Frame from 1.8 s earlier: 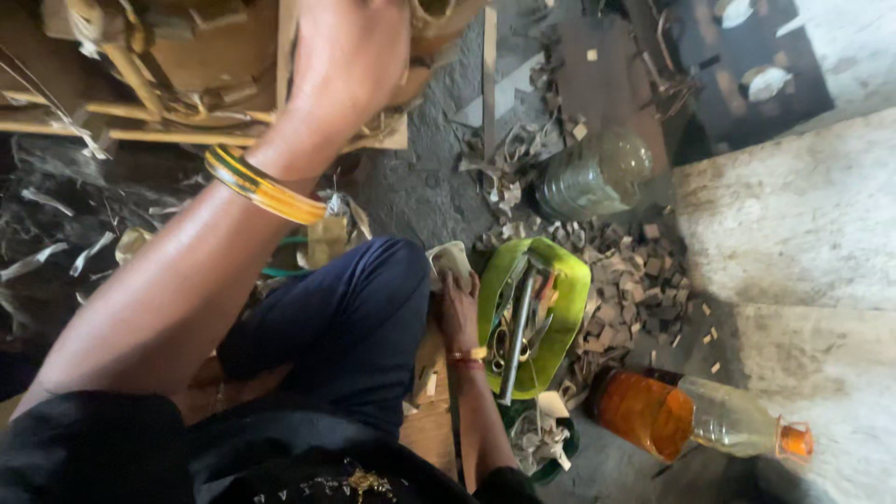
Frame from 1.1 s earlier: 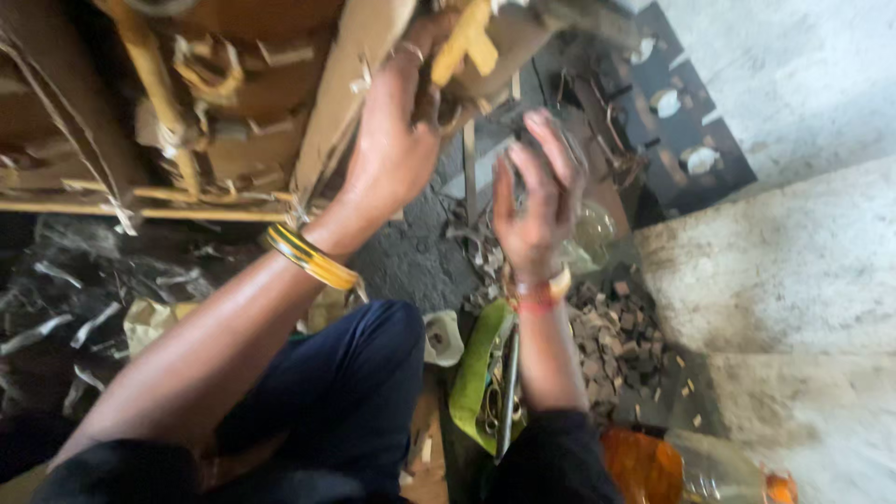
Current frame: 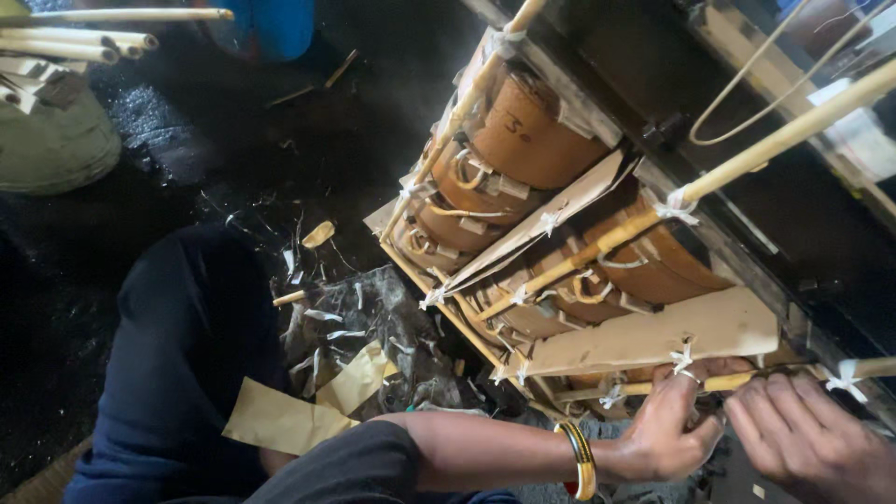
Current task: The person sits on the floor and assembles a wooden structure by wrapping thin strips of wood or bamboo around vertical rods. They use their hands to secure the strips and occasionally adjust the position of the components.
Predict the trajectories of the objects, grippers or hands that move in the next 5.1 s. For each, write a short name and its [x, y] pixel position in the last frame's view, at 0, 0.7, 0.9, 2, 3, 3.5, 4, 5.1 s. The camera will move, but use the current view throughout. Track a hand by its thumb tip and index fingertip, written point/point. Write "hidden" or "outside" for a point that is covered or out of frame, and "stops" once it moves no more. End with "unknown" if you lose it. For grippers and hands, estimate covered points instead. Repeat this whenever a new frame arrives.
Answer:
long tan paper strip: [287, 420] [287, 420] [287, 420] [287, 420] [287, 420] [287, 420] [287, 420] [342, 397]
left hand: [715, 421]/[725, 368] [699, 451]/[742, 408] [697, 454]/[741, 410] [508, 498]/[524, 489] outside outside [263, 427]/[266, 394] [349, 333]/[352, 324]
right hand: [753, 412]/[759, 385] [782, 411]/[770, 384] [783, 414]/[776, 388] outside outside unknown

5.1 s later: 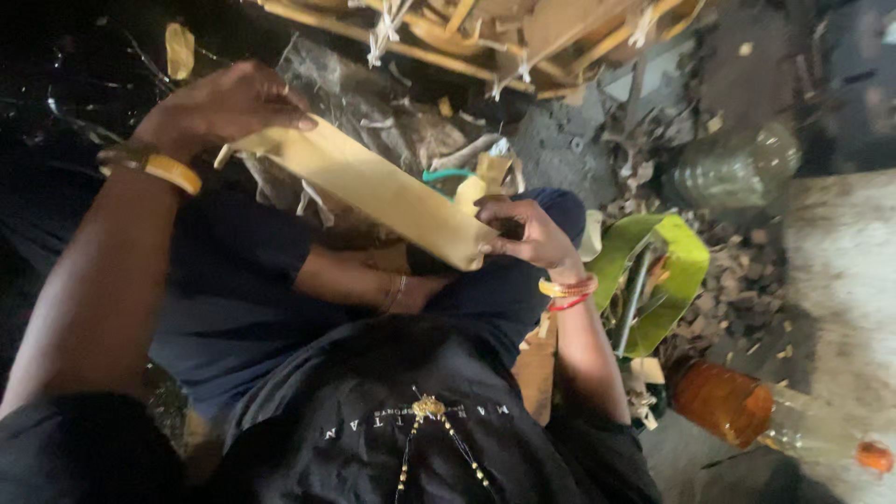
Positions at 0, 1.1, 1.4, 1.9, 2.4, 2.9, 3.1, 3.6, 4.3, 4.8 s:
long tan paper strip: [364, 185] [447, 185] [422, 184] [424, 184] [372, 184] [392, 203] stops
shorter torn tan paper strip: hidden hidden hidden hidden [565, 207] [563, 234] [569, 239] stops
left hand: [311, 122]/[305, 115] [430, 174]/[423, 164] [416, 163]/[415, 159] [422, 165]/[427, 162] [393, 129]/[392, 144] [507, 219]/[505, 191] [519, 214]/[515, 194] [530, 188]/[540, 190] [535, 182]/[540, 190] [538, 208]/[537, 186]
right hand: [482, 254]/[476, 227] [568, 215]/[576, 208] [593, 208]/[600, 210] [600, 216]/[597, 211] [627, 235]/[623, 236] [630, 255]/[626, 253] [651, 264]/[645, 265] [639, 291]/[638, 287] [643, 293]/[632, 286] [628, 287]/[629, 288]

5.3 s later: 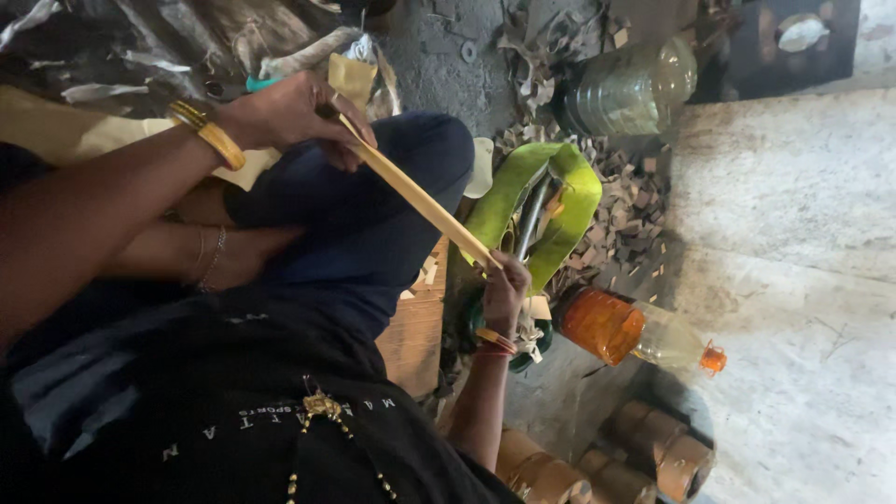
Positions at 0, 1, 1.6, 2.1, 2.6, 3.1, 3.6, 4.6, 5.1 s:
shorter torn tan paper strip: [420, 197] [420, 213] [64, 2] outside outside outside outside outside outside
left hand: [357, 141]/[369, 144] [385, 180]/[398, 179] [230, 106]/[249, 100] outside outside outside outside outside outside
right hand: [494, 260]/[493, 252] [444, 247]/[439, 247] [507, 199]/[539, 166] [464, 176]/[472, 155] [462, 153]/[501, 129] outside outside outside outside

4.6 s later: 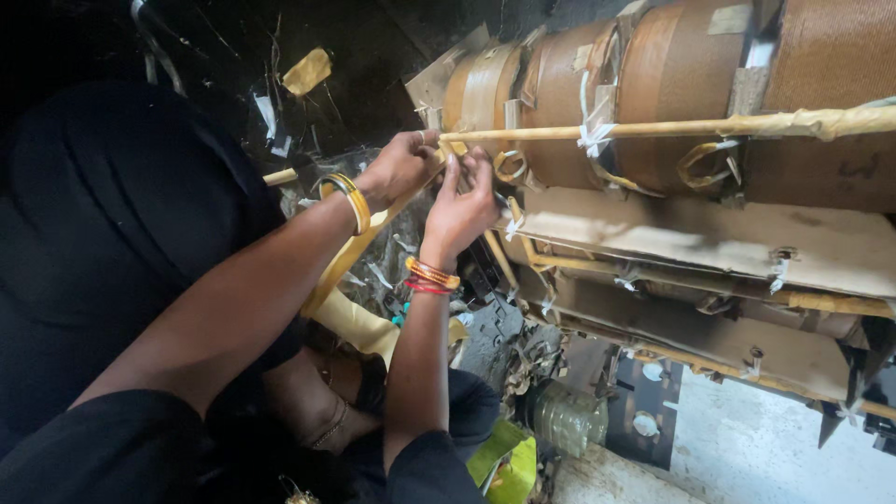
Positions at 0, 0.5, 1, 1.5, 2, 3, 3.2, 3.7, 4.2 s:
shorter torn tan paper strip: [361, 241] [356, 249] [348, 252] [370, 238] [471, 224] [533, 146] [516, 137] [348, 106] [392, 206]
left hand: [436, 152]/[454, 150] [442, 164]/[437, 154] [435, 160]/[428, 146] [449, 160]/[425, 146] [461, 135]/[445, 160] [428, 144]/[449, 127] [427, 155]/[434, 136] [435, 146]/[421, 136] [450, 142]/[438, 131]
right hand: [453, 155]/[473, 148] [456, 153]/[465, 149] [458, 165]/[463, 151] [458, 157]/[464, 154] [450, 161]/[457, 151] [445, 154]/[451, 136] [443, 153]/[451, 142] [443, 147]/[451, 134] [434, 155]/[440, 143]

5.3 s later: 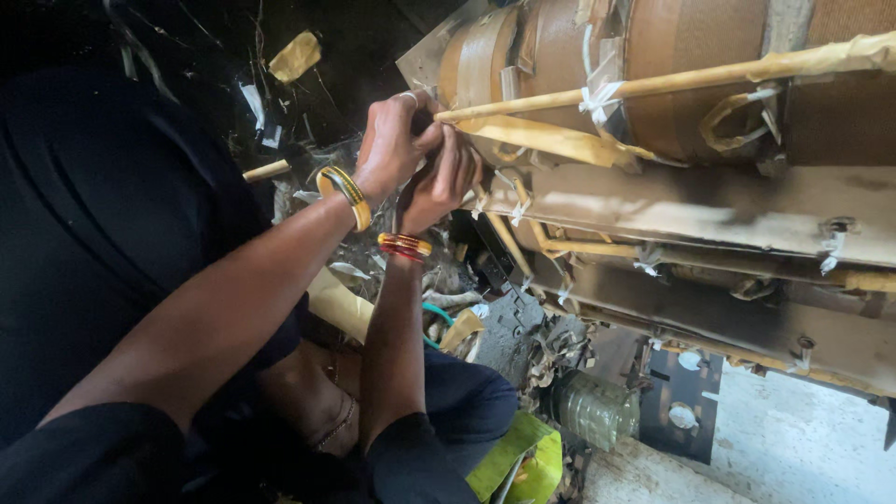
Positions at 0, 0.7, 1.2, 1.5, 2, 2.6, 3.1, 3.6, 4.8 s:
shorter torn tan paper strip: [539, 137] [516, 121] [448, 102] [395, 123] [410, 125] [456, 144] [472, 108] [481, 110] [403, 92]
left hand: [441, 125]/[438, 113] [412, 125]/[439, 102] [389, 114]/[382, 109] [337, 113]/[334, 93] [409, 139]/[400, 133] [438, 87]/[434, 114] [437, 98]/[437, 84] [434, 102]/[451, 75] [393, 87]/[395, 76]
right hand: [431, 136]/[448, 126] [432, 131]/[441, 115] [436, 128]/[440, 124] [437, 129]/[439, 126] [442, 122]/[450, 117] [440, 135]/[455, 116] [451, 108]/[465, 105] [427, 128]/[461, 88] [429, 129]/[450, 97]

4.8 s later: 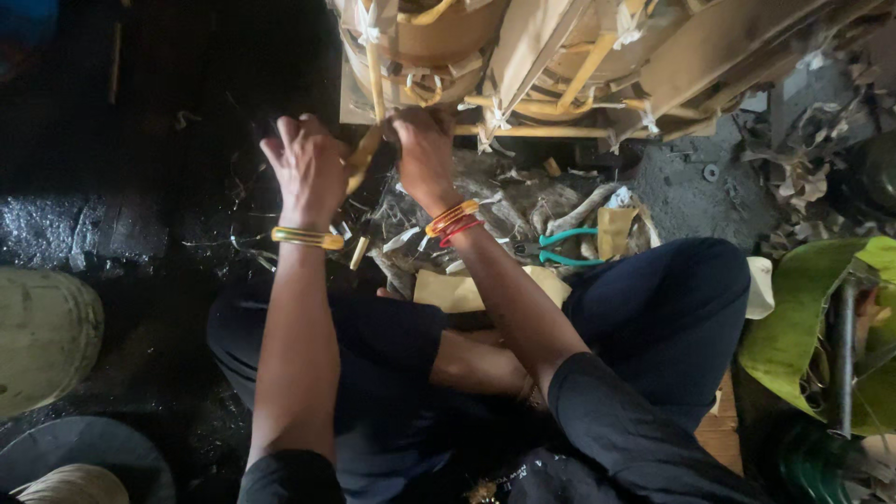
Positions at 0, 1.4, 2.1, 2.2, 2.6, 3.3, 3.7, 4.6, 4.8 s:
shorter torn tan paper strip: [363, 154] [422, 119] [376, 121] [371, 123] [366, 130] [415, 144] [418, 129] [358, 125] [364, 136]
left hand: [353, 161]/[345, 155] [384, 129]/[364, 130] [359, 126]/[369, 103] [364, 128]/[376, 102] [380, 134]/[361, 125] [382, 143]/[381, 111] [384, 137]/[374, 125] [377, 138]/[379, 124] [368, 143]/[366, 132]
right hand: [407, 148]/[390, 117] [402, 192]/[402, 168] [391, 167]/[390, 130] [385, 165]/[386, 133] [393, 149]/[405, 119] [397, 132]/[393, 121] [413, 135]/[419, 121] [376, 152]/[387, 122] [379, 157]/[398, 109]

